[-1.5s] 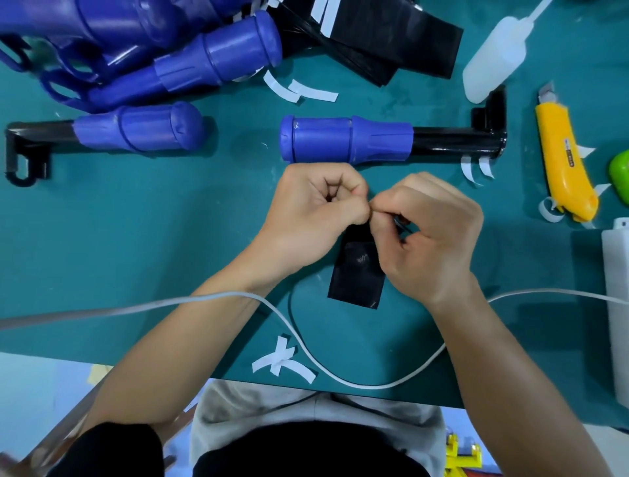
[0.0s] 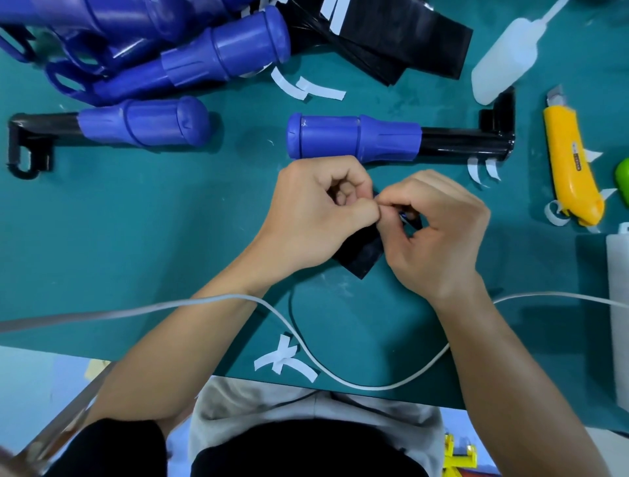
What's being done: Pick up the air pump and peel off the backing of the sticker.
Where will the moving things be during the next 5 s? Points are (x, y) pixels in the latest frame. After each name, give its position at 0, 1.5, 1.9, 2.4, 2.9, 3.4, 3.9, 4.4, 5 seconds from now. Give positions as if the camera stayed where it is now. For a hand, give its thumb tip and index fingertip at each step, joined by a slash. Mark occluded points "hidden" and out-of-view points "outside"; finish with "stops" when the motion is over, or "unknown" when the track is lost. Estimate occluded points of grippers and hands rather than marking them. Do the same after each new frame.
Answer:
black rectangular sticker: (362, 248) (378, 258) (380, 259) (378, 261) (402, 259) (396, 244) (384, 250) (377, 253) (376, 253)
white backing strip: hidden (410, 217) (397, 209) (412, 221) (426, 213) (419, 199) (398, 189) (393, 194) (393, 192)
left hand: (374, 209)/(367, 205) (364, 213)/(373, 211) (384, 203)/(392, 188) (379, 200)/(374, 205) (372, 186)/(366, 196) (342, 217)/(374, 220) (333, 204)/(355, 207) (345, 200)/(356, 199) (364, 213)/(355, 209)
right hand: (388, 199)/(383, 213) (385, 209)/(376, 212) (385, 209)/(391, 206) (384, 206)/(390, 210) (409, 204)/(404, 208) (410, 188)/(415, 190) (396, 185)/(399, 188) (391, 191)/(390, 189) (392, 186)/(390, 184)

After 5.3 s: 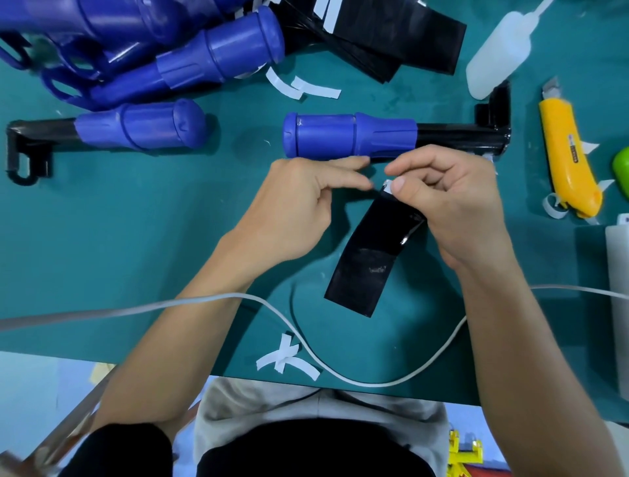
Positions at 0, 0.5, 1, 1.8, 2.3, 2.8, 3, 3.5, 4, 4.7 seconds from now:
black rectangular sticker: (374, 251) (365, 255) (366, 256) (377, 257) (373, 252) (377, 255) (379, 257) (382, 258) (384, 257) (388, 256)
white backing strip: (388, 187) (380, 188) (380, 192) (380, 185) stops
left hand: (330, 191)/(367, 176) (374, 194)/(382, 193) (365, 190)/(376, 193) (366, 194)/(369, 198) (360, 183)/(367, 191) (368, 191)/(375, 193) (369, 194)/(373, 195) (367, 195)/(372, 195) (363, 195)/(372, 199) (364, 194)/(374, 192)
right hand: (388, 183)/(388, 171) (393, 179)/(393, 192) (389, 182)/(387, 190) (386, 190)/(374, 182) (382, 181)/(385, 183) stops

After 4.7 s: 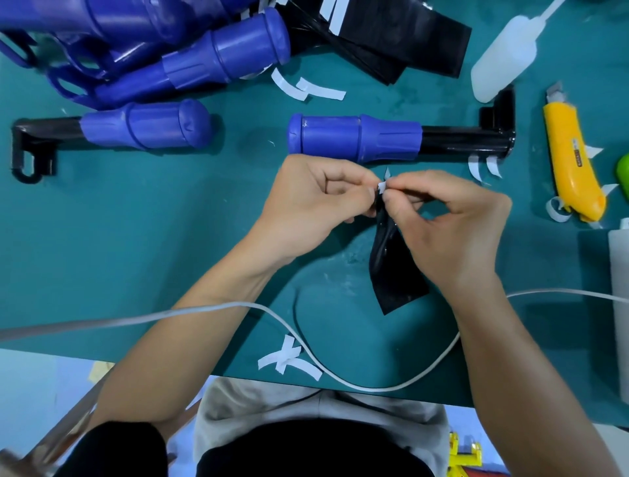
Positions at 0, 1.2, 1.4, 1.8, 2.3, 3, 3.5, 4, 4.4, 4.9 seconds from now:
black rectangular sticker: (393, 258) (389, 259) (389, 259) (394, 251) (394, 248) (390, 247) (392, 247) (398, 245) stops
white backing strip: (383, 184) (389, 180) (390, 179) (394, 172) (388, 169) (391, 170) (398, 174) (400, 173) (396, 169) (401, 172)
left hand: (370, 195)/(380, 193) (372, 198)/(384, 183) (372, 198)/(389, 186) (372, 193)/(386, 173) (368, 194)/(378, 189) (368, 190)/(372, 185) (373, 191)/(374, 190) (368, 192)/(384, 178) (369, 189)/(378, 184) (370, 196)/(391, 189)
right hand: (393, 185)/(386, 185) (392, 198)/(390, 204) (396, 198)/(390, 204) (391, 189)/(385, 186) (397, 191)/(385, 185) (391, 191)/(385, 189) (395, 203)/(391, 210) (390, 196)/(389, 193) (389, 190)/(389, 191) (395, 202)/(393, 198)

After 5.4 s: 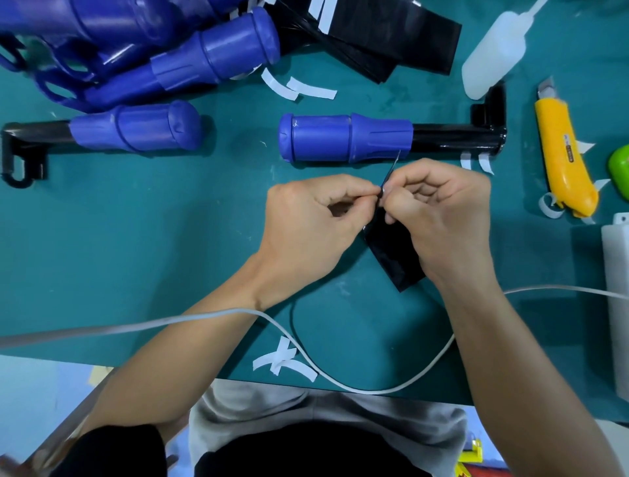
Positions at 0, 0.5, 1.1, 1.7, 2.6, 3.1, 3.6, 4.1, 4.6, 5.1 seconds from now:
left hand: (361, 193)/(376, 188) (364, 195)/(382, 186) (367, 197)/(386, 189) (364, 199)/(384, 195) (366, 197)/(381, 190) (360, 203)/(372, 199) (360, 203)/(375, 200) (360, 207)/(376, 202) (357, 208)/(372, 203) (355, 208)/(370, 204)
right hand: (390, 197)/(385, 192) (392, 201)/(384, 198) (390, 201)/(385, 201) (389, 210)/(389, 202) (391, 195)/(383, 189) (392, 192)/(385, 200) stops

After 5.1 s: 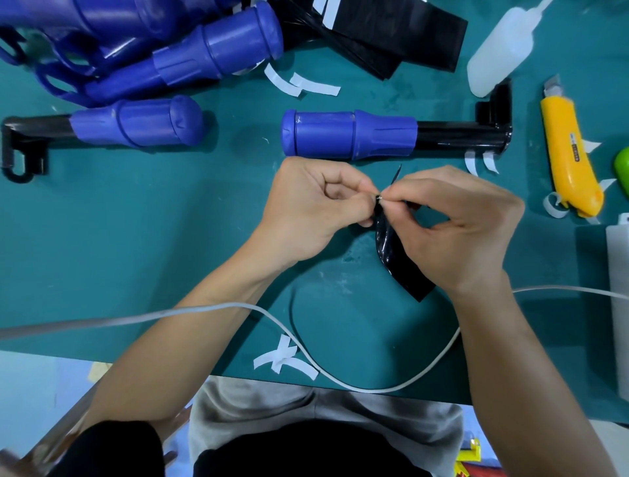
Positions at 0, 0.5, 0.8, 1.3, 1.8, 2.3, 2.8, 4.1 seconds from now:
black rectangular sticker: (394, 254) (393, 256) (393, 257) (390, 256) (386, 239) (372, 225) (365, 233) (368, 252)
white backing strip: (396, 175) hidden hidden hidden (392, 177) (516, 181) (500, 218) (500, 218)
translucent white glue bottle: (500, 51) (500, 51) (500, 51) (500, 51) (500, 51) (500, 51) (500, 51) (510, 38)
left hand: (358, 206)/(374, 202) (360, 207)/(375, 201) (370, 199)/(376, 197) (355, 207)/(367, 204) (348, 189)/(358, 189) (333, 173)/(342, 174) (348, 171)/(353, 166) (314, 161)/(307, 109)
right hand: (398, 186)/(389, 201) (401, 191)/(391, 205) (395, 194)/(388, 205) (385, 196)/(380, 206) (412, 184)/(409, 197) (512, 161)/(493, 115) (388, 177)/(395, 190) (517, 39)/(533, 38)

